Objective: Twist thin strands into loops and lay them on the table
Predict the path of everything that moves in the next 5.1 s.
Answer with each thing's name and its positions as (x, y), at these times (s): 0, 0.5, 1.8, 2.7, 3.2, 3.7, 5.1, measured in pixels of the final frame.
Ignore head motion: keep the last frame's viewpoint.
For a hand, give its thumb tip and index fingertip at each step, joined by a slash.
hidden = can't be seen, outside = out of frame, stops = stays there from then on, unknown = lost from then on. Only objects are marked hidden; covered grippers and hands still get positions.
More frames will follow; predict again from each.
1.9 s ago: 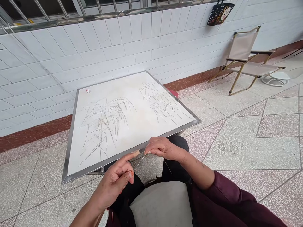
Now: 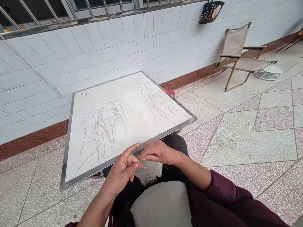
thin wire strand: (141, 160) (139, 154) (141, 147) (139, 149) (139, 149) (137, 150) (134, 158)
left hand: (140, 160)/(139, 145) (137, 157)/(132, 139) (135, 150)/(134, 136) (140, 148)/(139, 136) (140, 146)/(137, 135) (137, 148)/(136, 137) (127, 155)/(127, 145)
right hand: (143, 160)/(140, 161) (142, 154)/(139, 154) (143, 148)/(142, 152) (142, 152)/(140, 149) (139, 151)/(140, 153) (139, 153)/(138, 155) (141, 162)/(142, 166)

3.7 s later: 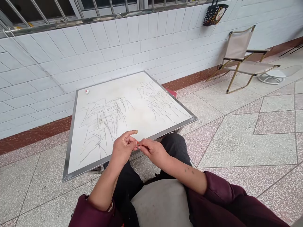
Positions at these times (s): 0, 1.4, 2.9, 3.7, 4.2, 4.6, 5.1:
thin wire strand: (138, 145) (136, 152) (128, 155) (128, 160) (129, 152) (139, 140) (141, 113)
left hand: (138, 142)/(138, 132) (128, 149)/(128, 140) (116, 150)/(114, 139) (113, 150)/(111, 141) (123, 150)/(120, 137) (103, 145)/(102, 138) (91, 161)/(92, 156)
right hand: (140, 148)/(139, 150) (141, 157)/(143, 161) (137, 162)/(137, 165) (136, 171)/(139, 171) (131, 156)/(133, 157) (136, 137)/(137, 139) (141, 117)/(142, 119)

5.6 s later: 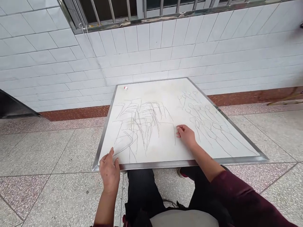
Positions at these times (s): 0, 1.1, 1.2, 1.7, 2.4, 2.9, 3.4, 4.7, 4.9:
thin wire strand: hidden hidden hidden (195, 129) (184, 154) (186, 161) (189, 177) (194, 181) (192, 186)
left hand: (116, 158)/(113, 148) (126, 150)/(124, 143) (128, 152)/(126, 146) (147, 153)/(146, 147) (172, 140)/(164, 133) (184, 158)/(176, 149) (189, 171)/(179, 157) (197, 193)/(188, 164) (193, 197)/(184, 166)
right hand: (178, 128)/(176, 129) (180, 129)/(177, 129) (186, 130)/(183, 130) (197, 133)/(196, 135) (188, 157)/(186, 156) (184, 173)/(186, 162) (191, 183)/(189, 176) (203, 180)/(192, 175) (204, 184)/(194, 182)

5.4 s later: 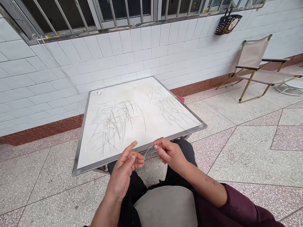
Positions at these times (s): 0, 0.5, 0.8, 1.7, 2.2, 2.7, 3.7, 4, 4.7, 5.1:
thin wire strand: (148, 150) (148, 156) (148, 161) (140, 171) (145, 159) (149, 160) (149, 156) (148, 155) (147, 151) (148, 150)
left hand: (135, 154)/(135, 143) (146, 161)/(146, 145) (146, 170)/(146, 150) (134, 178)/(139, 162) (142, 156)/(142, 143) (148, 160)/(148, 144) (147, 155)/(148, 140) (147, 153)/(146, 138) (145, 150)/(146, 136) (145, 144)/(143, 134)
right hand: (155, 147)/(153, 147) (153, 152)/(148, 152) (154, 156)/(148, 159) (149, 163)/(144, 167) (149, 158)/(145, 159) (152, 160)/(148, 163) (152, 155)/(150, 156) (152, 156)/(149, 153) (150, 158)/(148, 155) (152, 155)/(148, 155)

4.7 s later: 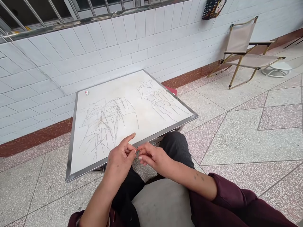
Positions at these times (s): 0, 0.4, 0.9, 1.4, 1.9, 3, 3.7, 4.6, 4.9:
thin wire strand: (137, 151) (137, 150) (138, 148) (139, 149) (137, 150) (135, 153) (135, 154) (131, 158) (130, 157)
left hand: (135, 149)/(135, 135) (133, 144)/(132, 133) (137, 148)/(132, 136) (136, 147)/(128, 135) (136, 147)/(127, 135) (133, 148)/(123, 137) (133, 149)/(122, 137) (128, 149)/(116, 139) (124, 148)/(112, 138)
right hand: (141, 157)/(138, 154) (142, 154)/(139, 154) (141, 155)/(140, 159) (139, 153)/(139, 157) (140, 152)/(142, 159) (137, 156)/(136, 158) (138, 158)/(136, 160) (137, 160)/(134, 161) (137, 161)/(134, 163)

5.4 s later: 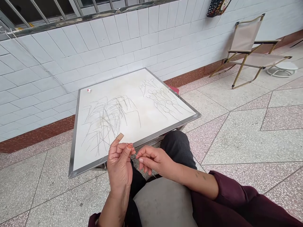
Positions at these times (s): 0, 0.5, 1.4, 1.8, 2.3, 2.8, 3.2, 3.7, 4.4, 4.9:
thin wire strand: (134, 153) (137, 153) (125, 159) (129, 156) (133, 149) (138, 149) (140, 147) (147, 127) (140, 142) (140, 140)
left hand: (130, 145)/(121, 135) (132, 147)/(122, 138) (110, 149)/(95, 139) (122, 149)/(109, 138) (132, 151)/(117, 136) (139, 152)/(125, 136) (141, 152)/(128, 135) (139, 157)/(135, 143) (139, 144)/(133, 129) (137, 142)/(130, 128)
right hand: (139, 160)/(137, 160) (140, 159)/(140, 159) (152, 154)/(150, 158) (132, 160)/(133, 162) (133, 151)/(131, 147) (136, 145)/(135, 145) (138, 141)/(140, 143) (150, 128)/(149, 129) (142, 140)/(142, 143) (144, 142)/(141, 143)

